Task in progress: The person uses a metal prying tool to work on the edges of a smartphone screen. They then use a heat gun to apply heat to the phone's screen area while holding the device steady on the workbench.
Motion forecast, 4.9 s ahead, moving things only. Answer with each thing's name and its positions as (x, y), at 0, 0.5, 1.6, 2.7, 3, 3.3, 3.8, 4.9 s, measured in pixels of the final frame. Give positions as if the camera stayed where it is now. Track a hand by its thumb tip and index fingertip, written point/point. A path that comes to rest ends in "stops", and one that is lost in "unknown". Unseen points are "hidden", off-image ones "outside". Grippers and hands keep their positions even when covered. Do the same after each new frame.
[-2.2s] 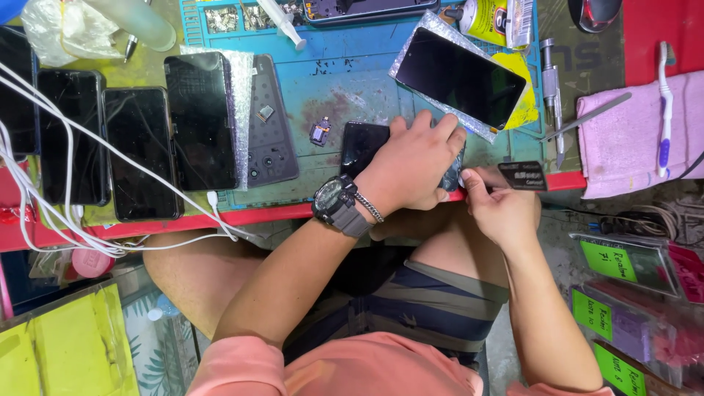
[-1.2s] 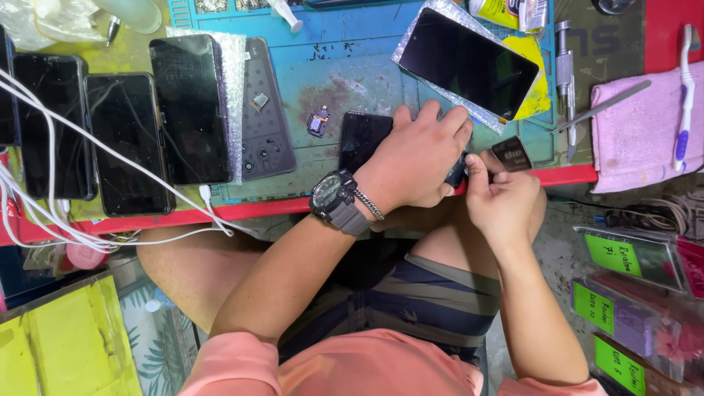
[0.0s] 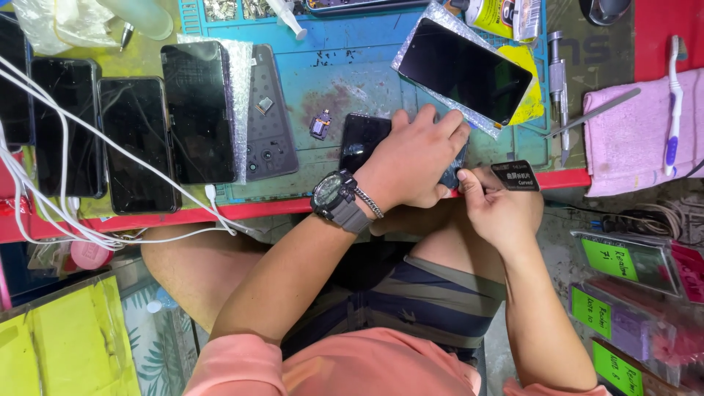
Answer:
black smartphone with cracked screen: (401, 151) (402, 152) (443, 175) (441, 155) (439, 155) (435, 155) (436, 155) (431, 142)
flat metal prying tool with black label: (504, 176) (505, 175) (599, 268) (529, 243) (502, 228) (531, 222) (585, 200) (615, 190)
left hand: (441, 195)/(458, 130) (441, 195)/(457, 129) (499, 215)/(518, 129) (503, 176)/(503, 128) (507, 171)/(510, 125) (506, 176)/(501, 120) (483, 174)/(495, 137) (481, 163)/(479, 104)
right hand: (459, 170)/(466, 180) (457, 165)/(473, 196) (534, 212)/(523, 207) (519, 165)/(518, 169) (512, 163)/(517, 162) (518, 155)/(515, 162) (521, 164)/(517, 169) (531, 152)/(522, 152)

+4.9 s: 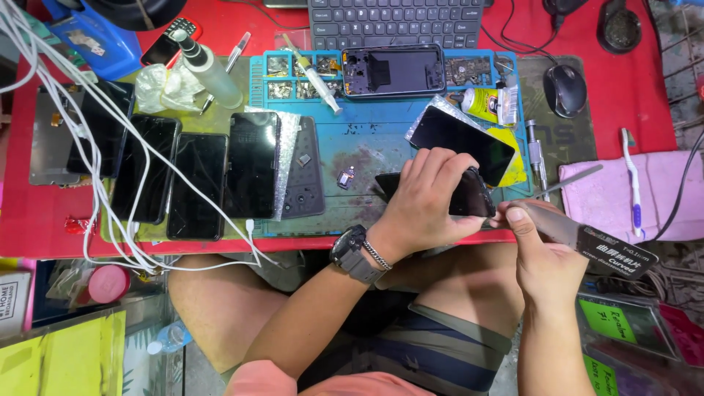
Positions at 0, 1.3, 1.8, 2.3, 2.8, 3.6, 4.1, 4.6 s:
black smartphone with cracked screen: (436, 195) (454, 199) (458, 200) (456, 200) (457, 199) (459, 199) (459, 200) (417, 199)
flat metal prying tool with black label: (581, 239) (577, 243) (582, 254) (575, 266) (573, 272) (571, 272) (551, 276) (515, 241)
left hand: (475, 214)/(471, 168) (492, 243)/(501, 172) (492, 242)/(506, 178) (493, 238)/(506, 175) (494, 236)/(509, 175) (494, 235)/(510, 177) (496, 236)/(511, 183) (459, 220)/(464, 171)
right hand: (514, 207)/(508, 208) (494, 212)/(509, 212) (528, 229)/(529, 225) (520, 231)/(516, 234) (518, 231)/(518, 237) (518, 230)/(518, 236) (517, 229)/(522, 242) (478, 216)/(480, 220)

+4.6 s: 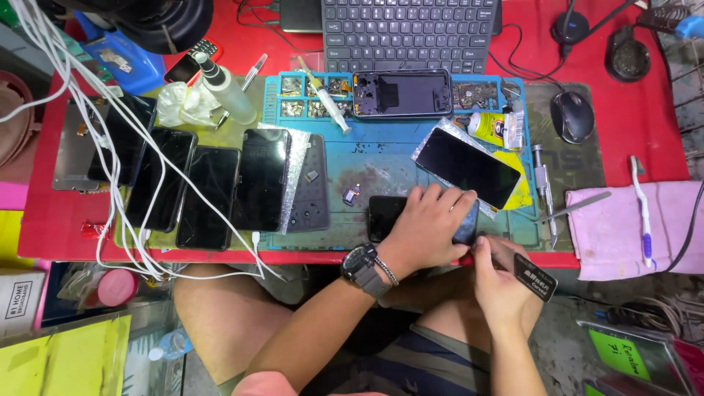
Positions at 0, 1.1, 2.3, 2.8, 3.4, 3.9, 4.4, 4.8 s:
flat metal prying tool with black label: (520, 267) (582, 209) (598, 214) stops
black heat gun: hidden hidden hidden hidden (686, 265) (604, 257) (605, 240) (603, 255)
left hand: (464, 243)/(470, 195) (393, 245)/(388, 195) (394, 220)/(391, 195) (390, 240)/(395, 194) (387, 246)/(398, 201) stops
right hand: (484, 240)/(486, 244) (571, 221)/(627, 215) unknown

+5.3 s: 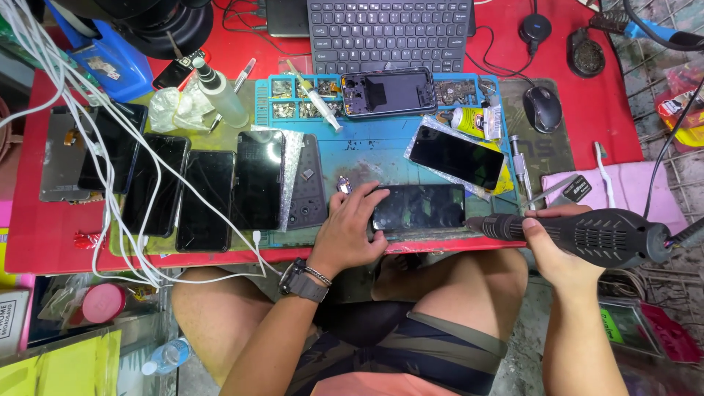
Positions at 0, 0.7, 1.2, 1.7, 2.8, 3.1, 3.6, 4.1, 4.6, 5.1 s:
black heat gun: (574, 234) (542, 234) (511, 227) (493, 226) (490, 225) (510, 226) (540, 230) (560, 233) (563, 233) (567, 234)
right hand: (531, 218)/(540, 216) (497, 221)/(509, 217) (468, 221)/(477, 215) (448, 221)/(461, 213) (447, 221)/(459, 210) (468, 221)/(473, 216) (497, 221)/(504, 218) (518, 220)/(525, 218) stops

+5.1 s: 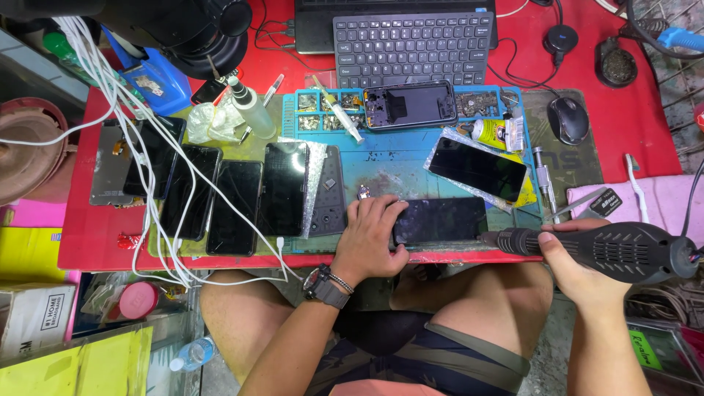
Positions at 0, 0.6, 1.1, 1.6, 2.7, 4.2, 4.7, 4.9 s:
black heat gun: (594, 249) (594, 246) (600, 244) (597, 211) (536, 190) (484, 193) (495, 186) (508, 184)
right hand: (547, 232)/(555, 230) (547, 230)/(557, 227) (548, 227)/(560, 225) (550, 196)/(561, 198) (493, 181)/(503, 181) (442, 190)/(452, 181) (453, 182)/(466, 177) (468, 180)/(479, 176)

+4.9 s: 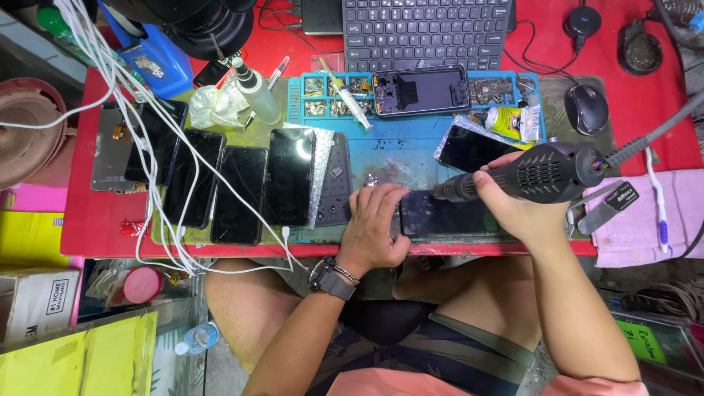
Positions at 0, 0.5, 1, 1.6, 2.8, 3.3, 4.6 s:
black heat gun: (524, 176) (557, 178) (594, 182) (616, 185) (626, 215) (621, 223) (553, 214)
right hand: (481, 171)/(493, 167) (513, 169)/(525, 171) (548, 170)/(561, 172) (567, 171)/(582, 176) (575, 201)/(587, 204) (572, 208)/(582, 209) (503, 209)/(511, 207)

